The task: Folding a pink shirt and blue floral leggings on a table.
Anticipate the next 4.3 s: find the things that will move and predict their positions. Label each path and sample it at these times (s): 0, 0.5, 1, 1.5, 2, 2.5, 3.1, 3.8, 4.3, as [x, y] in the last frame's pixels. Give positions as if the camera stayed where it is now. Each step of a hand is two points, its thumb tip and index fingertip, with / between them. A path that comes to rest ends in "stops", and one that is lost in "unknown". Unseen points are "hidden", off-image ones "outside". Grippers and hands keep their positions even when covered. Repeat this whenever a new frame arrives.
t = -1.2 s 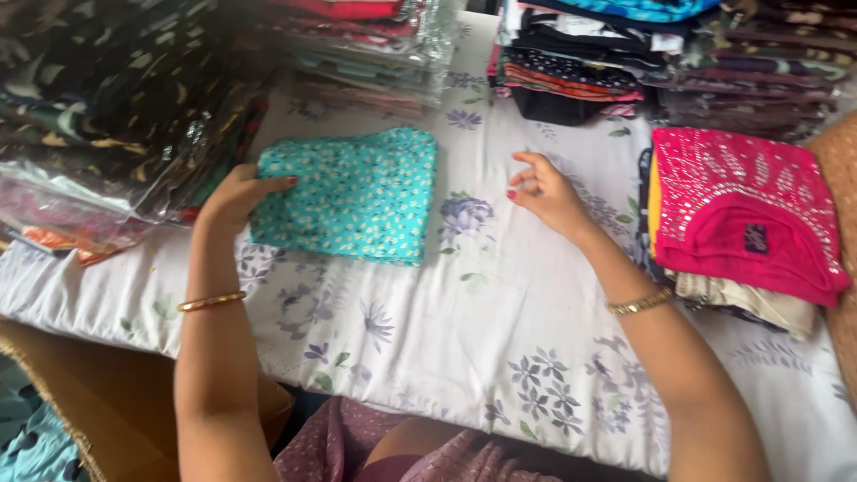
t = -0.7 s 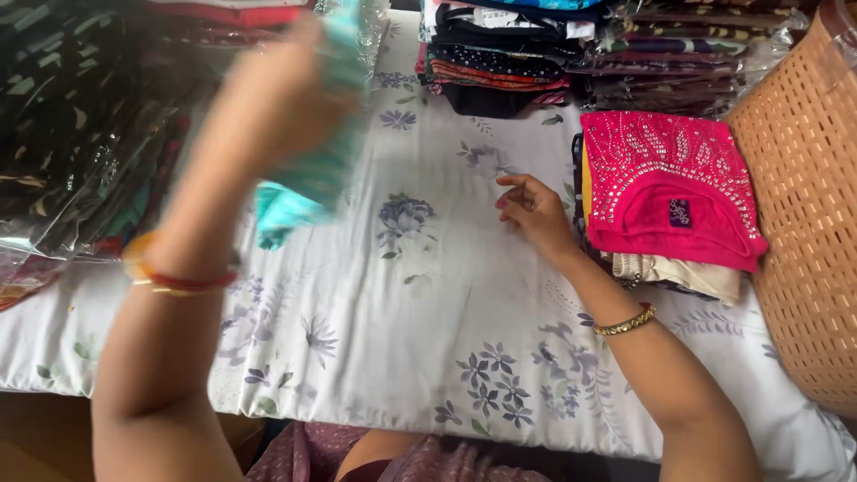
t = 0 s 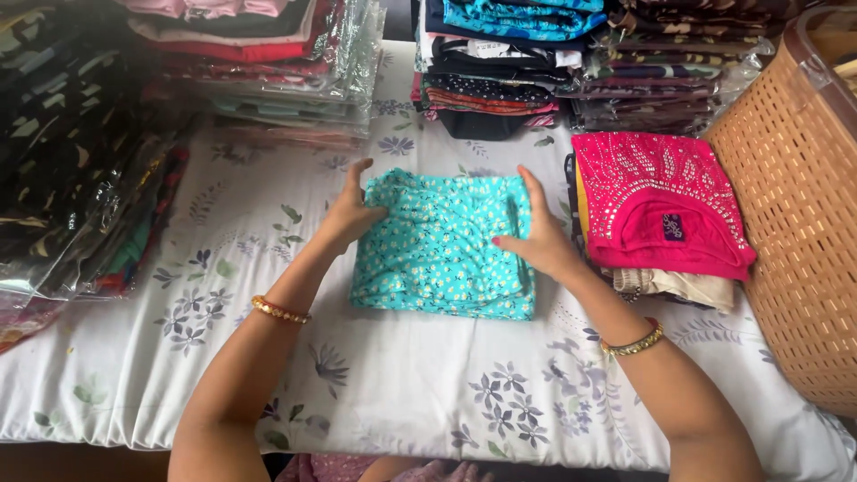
turquoise floral leggings: [443, 245] [452, 233] [455, 222] [452, 225] [462, 232] [439, 257] stops
left hand: [386, 208]/[368, 160] [438, 249]/[449, 210] [422, 277]/[431, 256] [408, 270]/[412, 261] [409, 192]/[393, 142] [340, 242]/[338, 203] [425, 200]/[418, 162] [445, 227]/[445, 182] [400, 301]/[399, 234]
right hand: [495, 242]/[520, 167] [474, 248]/[466, 215] [456, 277]/[449, 257] [499, 259]/[500, 252] [512, 234]/[529, 168] [487, 195]/[484, 160] [474, 215]/[481, 186] [462, 230]/[464, 188] [488, 290]/[488, 240]

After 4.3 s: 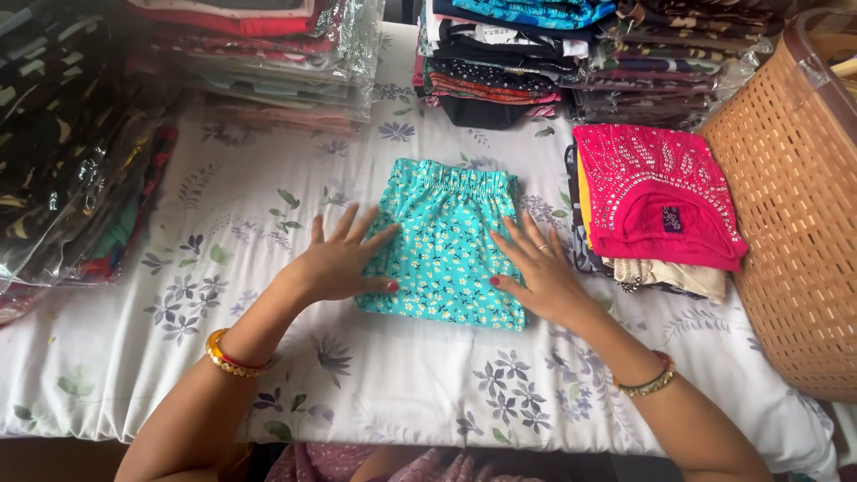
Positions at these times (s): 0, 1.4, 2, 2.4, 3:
turquoise floral leggings: [443, 246] [450, 233] [487, 227] [706, 146] [667, 199]
left hand: [399, 293]/[398, 224] [416, 169]/[393, 133] [453, 236]/[454, 159] [660, 190]/[647, 112] [643, 206]/[654, 166]
right hand: [488, 282]/[489, 232] [487, 188]/[511, 144] [535, 218]/[527, 176] [789, 156]/[787, 126] [647, 170]/[661, 134]

